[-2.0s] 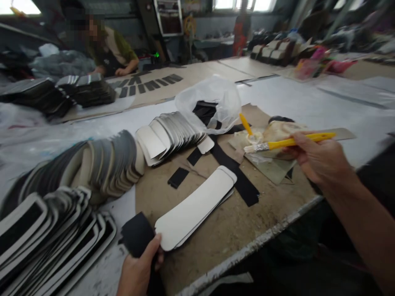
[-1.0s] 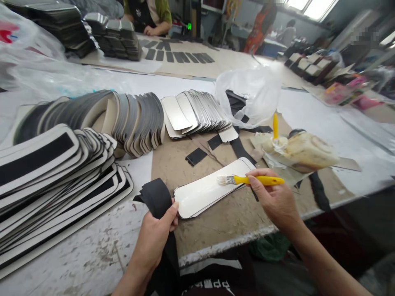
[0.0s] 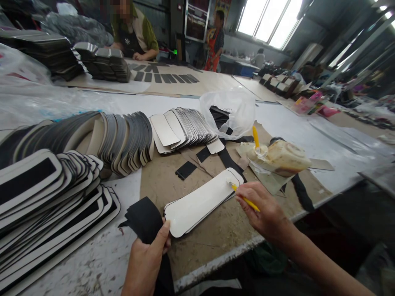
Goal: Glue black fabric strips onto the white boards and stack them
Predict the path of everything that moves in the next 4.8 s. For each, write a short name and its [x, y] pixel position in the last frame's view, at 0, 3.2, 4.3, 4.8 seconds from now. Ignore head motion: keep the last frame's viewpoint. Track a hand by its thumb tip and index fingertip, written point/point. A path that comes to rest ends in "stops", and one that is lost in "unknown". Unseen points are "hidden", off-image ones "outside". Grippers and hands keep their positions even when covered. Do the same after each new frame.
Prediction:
yellow-handled glue brush: [243, 197] [231, 236] [189, 200] [185, 203]
black fabric strip: hidden [210, 216] [191, 216] [191, 215]
right hand: [240, 199]/[233, 198] [216, 212]/[212, 217] [177, 210]/[188, 213] [177, 210]/[183, 212]

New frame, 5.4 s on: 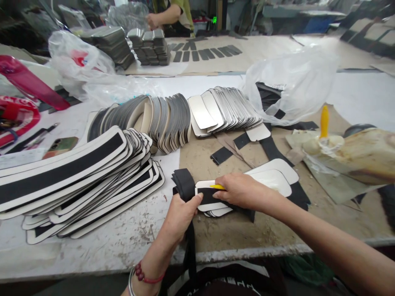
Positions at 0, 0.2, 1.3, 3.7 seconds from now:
yellow-handled glue brush: [221, 187] [269, 191] [277, 180] [322, 203]
bundle of black fabric strips: [184, 184] [182, 186] [186, 186] [182, 200]
long white rounded board: [248, 184] [248, 184] [234, 190] [247, 214]
black fabric strip: [227, 201] [230, 196] [231, 192] [244, 212]
left hand: [204, 194]/[199, 201] [202, 194]/[197, 202] [207, 196]/[197, 198] [203, 214]/[194, 209]
right hand: [218, 194]/[222, 194] [254, 192]/[259, 196] [263, 180]/[268, 180] [295, 201]/[310, 212]

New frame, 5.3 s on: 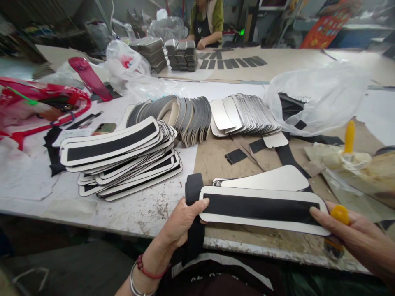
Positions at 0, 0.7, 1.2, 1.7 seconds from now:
long white rounded board: [262, 209] [261, 207] [252, 206] [246, 205]
black fabric strip: [262, 209] [261, 207] [252, 206] [246, 205]
left hand: [211, 199]/[211, 197] [212, 199]/[213, 190] [213, 199]/[208, 186] [214, 199]/[206, 187]

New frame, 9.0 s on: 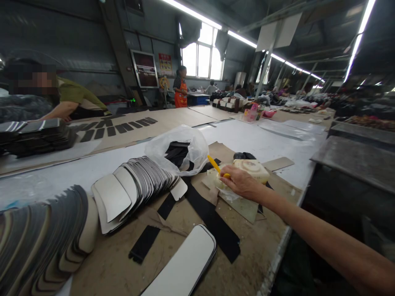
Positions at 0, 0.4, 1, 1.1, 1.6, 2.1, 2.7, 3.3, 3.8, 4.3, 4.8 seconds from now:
yellow-handled glue brush: [225, 175] [247, 187] outside outside [195, 268] [192, 290] outside [209, 263] outside outside outside
right hand: [222, 178]/[221, 178] [247, 179]/[246, 180] [161, 292]/[162, 294] [161, 294]/[163, 295] [194, 264]/[195, 262] [192, 288]/[186, 290] [179, 292]/[181, 290] [211, 264]/[205, 264] unknown

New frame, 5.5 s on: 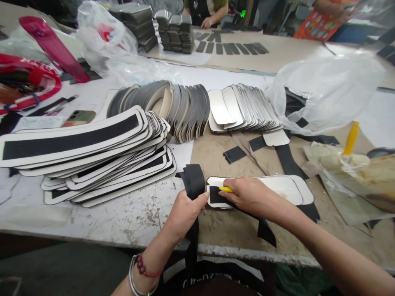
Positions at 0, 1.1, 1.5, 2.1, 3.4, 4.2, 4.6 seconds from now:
yellow-handled glue brush: [230, 191] [298, 191] [292, 189] [296, 186] [357, 237] [319, 218] [304, 200]
bundle of black fabric strips: [194, 181] [194, 178] [195, 179] [196, 178] [188, 195] [171, 191] [157, 187]
long white rounded board: [258, 188] [258, 188] [258, 188] [253, 193] [285, 219] [248, 202] [228, 191]
black fabric strip: [247, 210] [249, 193] [246, 193] [244, 193] [274, 212] [241, 198] [226, 189]
left hand: [210, 192]/[206, 199] [214, 190]/[207, 196] [215, 190]/[206, 195] [218, 191]/[206, 191] [211, 208]/[205, 209] [196, 201]/[190, 197] [178, 193]/[178, 191]
right hand: [222, 191]/[227, 194] [281, 189]/[284, 193] [279, 185]/[287, 190] [281, 186]/[290, 186] [327, 210]/[326, 214] [303, 189]/[304, 205] [282, 177]/[287, 186]

